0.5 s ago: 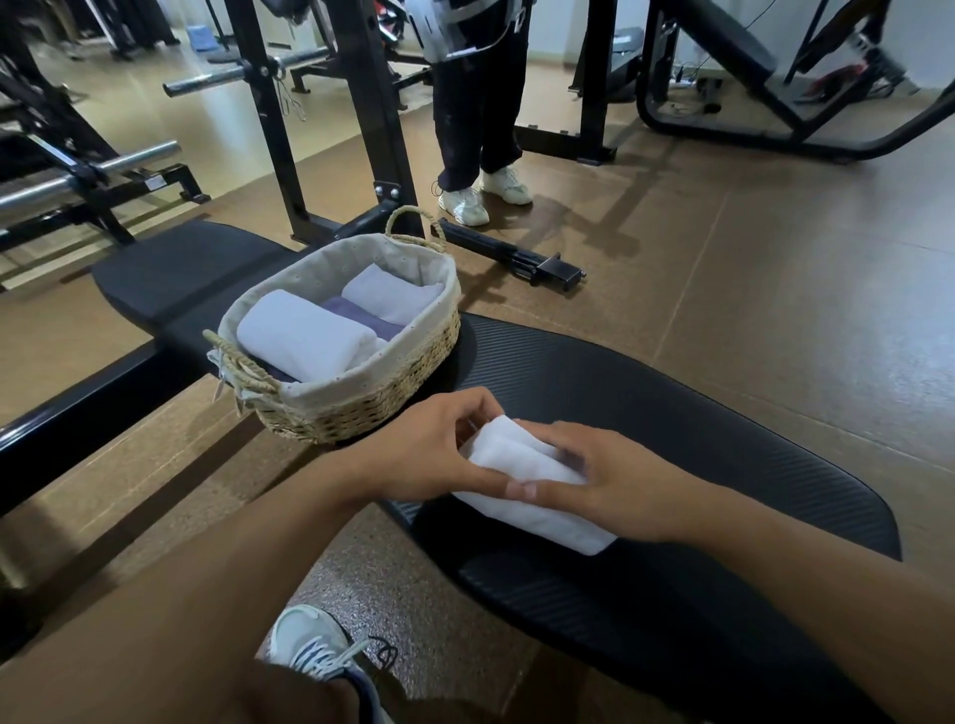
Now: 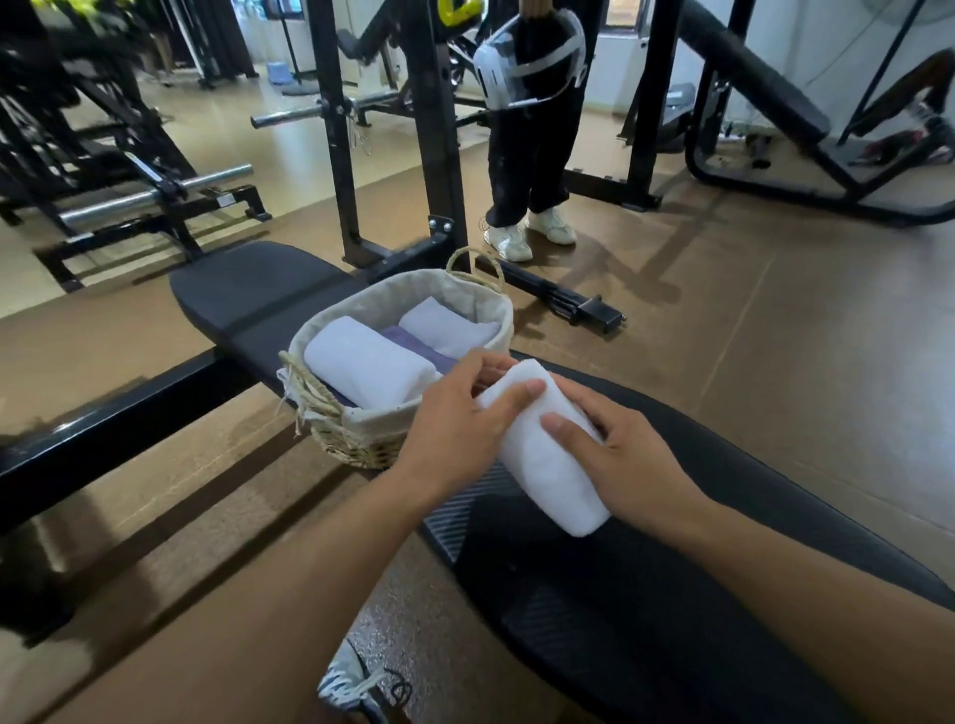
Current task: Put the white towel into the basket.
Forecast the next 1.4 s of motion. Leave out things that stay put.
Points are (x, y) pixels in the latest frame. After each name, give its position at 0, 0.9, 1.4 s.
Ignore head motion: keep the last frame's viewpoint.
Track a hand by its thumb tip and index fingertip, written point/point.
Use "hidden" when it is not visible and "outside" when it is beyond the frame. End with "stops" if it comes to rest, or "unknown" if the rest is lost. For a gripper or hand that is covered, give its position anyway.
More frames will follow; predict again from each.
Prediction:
rolled white towel: (543, 448) (413, 331) (412, 338)
left hand: (537, 378)/(523, 366) (432, 365)/(375, 335) (430, 364)/(385, 337)
right hand: (547, 414)/(539, 370) (417, 301)/(419, 292) (417, 333)/(423, 308)

